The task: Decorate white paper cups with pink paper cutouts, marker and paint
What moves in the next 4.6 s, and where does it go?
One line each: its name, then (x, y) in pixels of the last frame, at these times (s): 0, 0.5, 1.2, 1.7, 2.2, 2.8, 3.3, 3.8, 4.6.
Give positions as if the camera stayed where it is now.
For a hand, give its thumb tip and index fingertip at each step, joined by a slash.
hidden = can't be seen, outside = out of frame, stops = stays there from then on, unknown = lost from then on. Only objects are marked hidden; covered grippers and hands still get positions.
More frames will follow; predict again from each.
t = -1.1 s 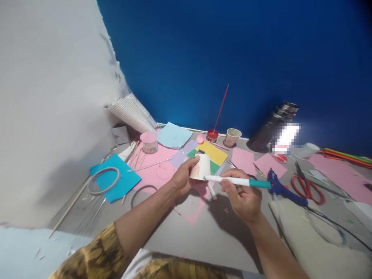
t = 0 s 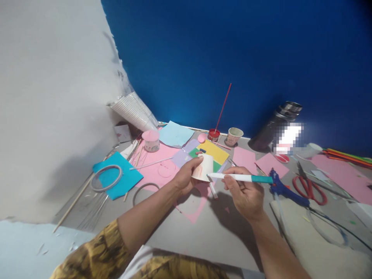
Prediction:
white marker with teal cap: (240, 177) (237, 180) (241, 180) (247, 180) (249, 181) (252, 179) (247, 180) stops
left hand: (204, 157)/(208, 158) (208, 158)/(208, 159) (204, 158)/(210, 162) (201, 157)/(214, 161) (202, 157)/(217, 162) (202, 158)/(214, 162) (203, 158)/(213, 164) (202, 158)/(213, 162) (201, 157)/(215, 161)
right hand: (226, 177)/(224, 176) (225, 178)/(222, 179) (229, 176)/(227, 180) (233, 176)/(230, 179) (235, 176)/(231, 179) (238, 175)/(234, 178) (234, 178)/(229, 181) stops

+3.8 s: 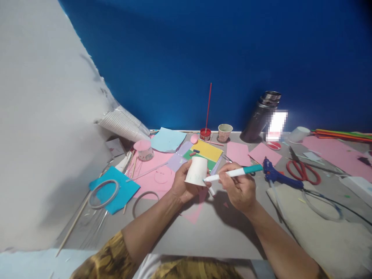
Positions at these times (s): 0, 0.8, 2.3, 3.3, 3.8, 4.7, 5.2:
white marker with teal cap: (234, 173) (234, 174) (234, 176) (226, 179) (228, 175) (220, 186) (237, 171)
left hand: (193, 159)/(205, 161) (192, 158)/(206, 160) (197, 162)/(204, 165) (206, 165)/(202, 166) (205, 164)/(202, 166) (195, 158)/(200, 161) (194, 157)/(196, 155)
right hand: (222, 173)/(220, 177) (224, 173)/(221, 178) (221, 175)/(218, 179) (215, 180)/(211, 183) (219, 175)/(218, 181) (212, 175)/(207, 173) (220, 166)/(220, 163)

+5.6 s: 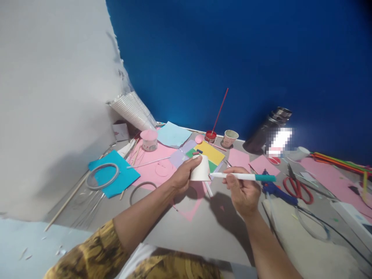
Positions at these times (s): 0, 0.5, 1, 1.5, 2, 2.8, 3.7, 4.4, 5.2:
white paper cup with pink drawing: (201, 168) (201, 171) (201, 173) (201, 176) (201, 175) (201, 173) (203, 171) (222, 162) (198, 146)
white marker with teal cap: (242, 177) (243, 175) (229, 178) (219, 181) (228, 178) (245, 175) (294, 174) (271, 168) (233, 164)
left hand: (204, 156)/(205, 160) (207, 159)/(205, 164) (208, 162)/(204, 164) (209, 165)/(203, 165) (210, 163)/(205, 165) (208, 161)/(205, 166) (206, 159)/(206, 161) (208, 166)/(204, 155) (191, 155)/(190, 153)
right hand: (228, 175)/(223, 174) (223, 176)/(220, 178) (219, 179)/(215, 181) (214, 182)/(209, 184) (221, 177)/(216, 180) (226, 176)/(220, 180) (241, 167)/(235, 165) (235, 164)/(240, 157) (225, 172)/(218, 158)

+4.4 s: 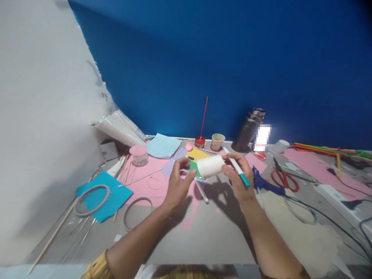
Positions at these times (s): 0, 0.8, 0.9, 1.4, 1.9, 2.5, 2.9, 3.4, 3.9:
white paper cup with pink drawing: (210, 166) (188, 154) (186, 151) (191, 150) (208, 155) (189, 147) (185, 144) (187, 146) (192, 148)
white marker with teal cap: (237, 167) (215, 169) (213, 173) (203, 168) stops
white marker with pink end: (202, 192) (202, 192) (202, 192) (202, 192) (202, 192) (197, 181) (193, 181) (204, 153) (212, 155)
left hand: (198, 173)/(194, 162) (182, 163)/(181, 162) (180, 163)/(179, 160) (186, 158)/(186, 154) (198, 162)/(197, 161) (183, 157)/(184, 154) (179, 155)/(179, 153) (181, 156)/(181, 154) (187, 158)/(186, 156)
right hand: (222, 167)/(226, 158) (217, 175)/(208, 163) (217, 179)/(205, 167) (214, 173)/(206, 165) (209, 149)/(211, 142) (203, 185)/(200, 188) (200, 185)/(195, 181) (205, 175)/(202, 159) (207, 157)/(205, 156)

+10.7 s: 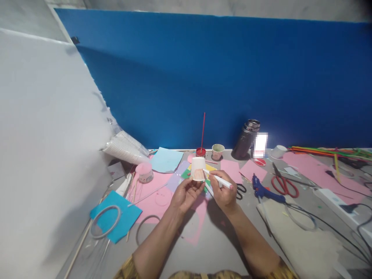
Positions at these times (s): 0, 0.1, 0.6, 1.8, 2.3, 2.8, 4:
white paper cup with pink drawing: (198, 169) (198, 169) (198, 169) (199, 169) (199, 169) (199, 169) (205, 175)
white marker with pink end: (219, 179) (220, 179) (219, 179) (222, 178) (222, 179) (223, 179) (222, 171)
right hand: (212, 175)/(209, 176) (213, 174)/(210, 175) (211, 176)/(208, 176) (215, 175)/(212, 177) (214, 176)/(212, 178) (215, 176)/(213, 179) (215, 172)/(216, 163)

